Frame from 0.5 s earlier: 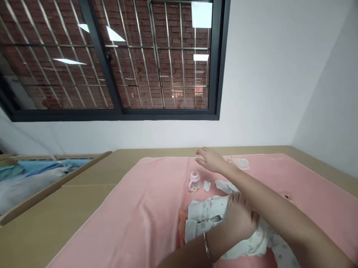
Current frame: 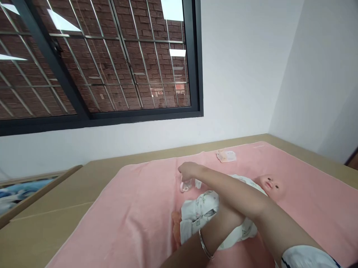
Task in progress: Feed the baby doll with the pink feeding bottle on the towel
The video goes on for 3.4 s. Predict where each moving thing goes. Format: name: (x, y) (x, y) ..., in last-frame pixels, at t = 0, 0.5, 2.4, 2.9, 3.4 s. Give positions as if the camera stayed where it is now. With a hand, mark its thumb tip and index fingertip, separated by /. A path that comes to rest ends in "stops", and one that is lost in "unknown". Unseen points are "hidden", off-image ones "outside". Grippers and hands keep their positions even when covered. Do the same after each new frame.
pink feeding bottle with handles: (186, 183) (197, 173) (254, 162) stops
right hand: (185, 180)/(183, 176) (202, 169)/(201, 168) (287, 156)/(279, 150) unknown

